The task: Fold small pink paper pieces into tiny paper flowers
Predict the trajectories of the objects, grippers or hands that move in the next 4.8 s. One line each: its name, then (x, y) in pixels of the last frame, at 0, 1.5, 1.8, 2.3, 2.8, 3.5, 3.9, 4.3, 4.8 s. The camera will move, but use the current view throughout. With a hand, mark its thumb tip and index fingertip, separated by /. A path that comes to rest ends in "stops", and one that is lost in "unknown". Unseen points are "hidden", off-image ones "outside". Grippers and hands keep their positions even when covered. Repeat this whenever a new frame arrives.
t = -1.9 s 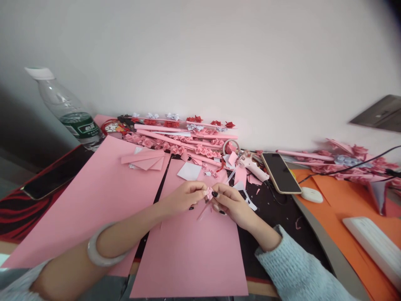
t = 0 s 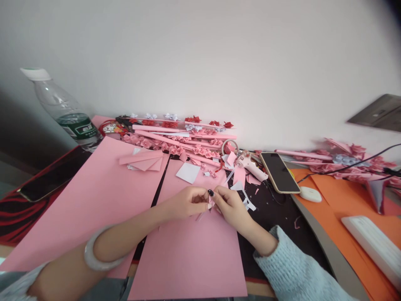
left hand: (212, 205)/(208, 208) (211, 200)/(210, 208) (211, 200)/(210, 208) (216, 200)/(206, 208) (212, 197)/(201, 204) (211, 196)/(199, 201) (213, 198)/(205, 205) (214, 199)/(207, 205) (210, 195)/(206, 199)
right hand: (211, 191)/(219, 205) (208, 195)/(213, 204) (210, 193)/(216, 205) (209, 195)/(218, 206) (214, 191)/(214, 199) (216, 194)/(207, 193) (212, 196)/(214, 206) (213, 192)/(221, 204) (214, 194)/(213, 200)

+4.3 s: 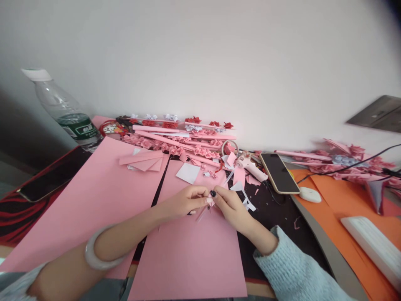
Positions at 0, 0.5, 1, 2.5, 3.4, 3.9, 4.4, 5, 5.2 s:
left hand: (213, 200)/(207, 206) (210, 196)/(206, 199) (212, 196)/(206, 203) (211, 195)/(208, 207) (206, 193)/(204, 201) (207, 192)/(209, 192) (209, 196)/(208, 188) (207, 196)/(210, 193) (208, 197)/(210, 192)
right hand: (212, 193)/(221, 204) (214, 194)/(213, 201) (216, 198)/(218, 206) (213, 196)/(218, 207) (212, 191)/(218, 203) (212, 190)/(214, 199) (213, 197)/(216, 204) stops

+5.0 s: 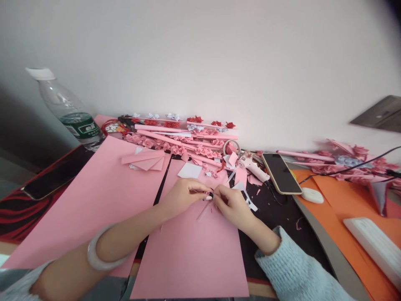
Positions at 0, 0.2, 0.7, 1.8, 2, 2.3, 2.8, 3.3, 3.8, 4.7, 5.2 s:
left hand: (209, 196)/(212, 193) (210, 197)/(212, 192) (211, 192)/(212, 191) (210, 187)/(214, 188) (211, 190)/(217, 189) (211, 190)/(218, 190) (210, 189)/(215, 191) (210, 189)/(215, 193) (209, 189)/(216, 185) (210, 187)/(212, 194) (211, 189)/(216, 195)
right hand: (216, 196)/(219, 204) (215, 195)/(219, 203) (218, 195)/(213, 190) (217, 198)/(212, 194) (218, 195)/(215, 192) (218, 196)/(214, 194) (218, 195)/(214, 193) (218, 199)/(213, 195) (218, 194)/(212, 190) (216, 197)/(212, 194) (216, 198)/(210, 195)

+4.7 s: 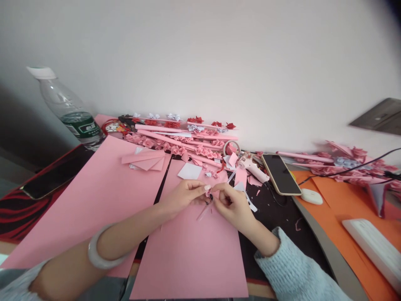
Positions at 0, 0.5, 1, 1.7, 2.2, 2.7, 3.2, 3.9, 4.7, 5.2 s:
small pink paper flower: (208, 190) (210, 191) (209, 195) (207, 190) (205, 188) (205, 184) (200, 178) stops
pink hot glue gun: (254, 170) (254, 170) (254, 170) (254, 170) (253, 166) (254, 164) (260, 161) (232, 177) stops
left hand: (210, 188)/(212, 195) (211, 190)/(216, 196) (213, 200)/(216, 195) (210, 194)/(210, 185) (207, 192)/(207, 187) (206, 188)/(205, 183) (203, 182)/(201, 176) stops
right hand: (216, 198)/(212, 195) (216, 199)/(210, 196) (215, 198)/(209, 196) (234, 183)/(228, 175) (253, 173)/(258, 160) (254, 171)/(258, 162) (252, 167)/(251, 172) (231, 186)/(232, 188) (228, 185)/(224, 182) (230, 186)/(226, 184)

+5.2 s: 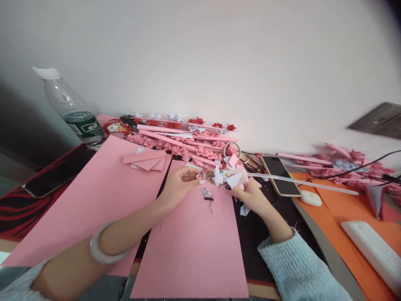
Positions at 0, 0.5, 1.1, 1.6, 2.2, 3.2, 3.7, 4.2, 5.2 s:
small pink paper flower: (200, 177) (200, 177) (200, 178) (200, 178) (200, 177) (201, 179) (206, 187) (207, 191) (208, 193)
pink hot glue gun: (231, 177) (231, 177) (231, 178) (232, 178) (232, 178) (262, 159) (253, 166) (255, 171) (255, 171)
left hand: (203, 181)/(201, 175) (204, 181)/(201, 175) (204, 181)/(201, 176) (203, 182)/(201, 176) (204, 181)/(201, 175) (203, 183)/(202, 178) (208, 192)/(207, 187) (211, 196)/(209, 190) (212, 198)/(209, 191)
right hand: (230, 187)/(226, 185) (230, 187)/(226, 184) (229, 187)/(226, 185) (229, 187)/(226, 185) (231, 187)/(235, 192) (260, 168)/(262, 162) (256, 169)/(258, 156) (220, 196)/(214, 191) (221, 195)/(213, 193)

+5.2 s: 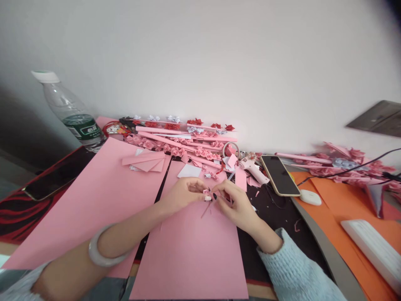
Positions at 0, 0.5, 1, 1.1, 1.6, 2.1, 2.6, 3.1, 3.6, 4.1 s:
small pink paper flower: (207, 194) (206, 192) (205, 187) stops
left hand: (211, 199)/(208, 192) (210, 196)/(208, 190) (210, 192)/(207, 187) stops

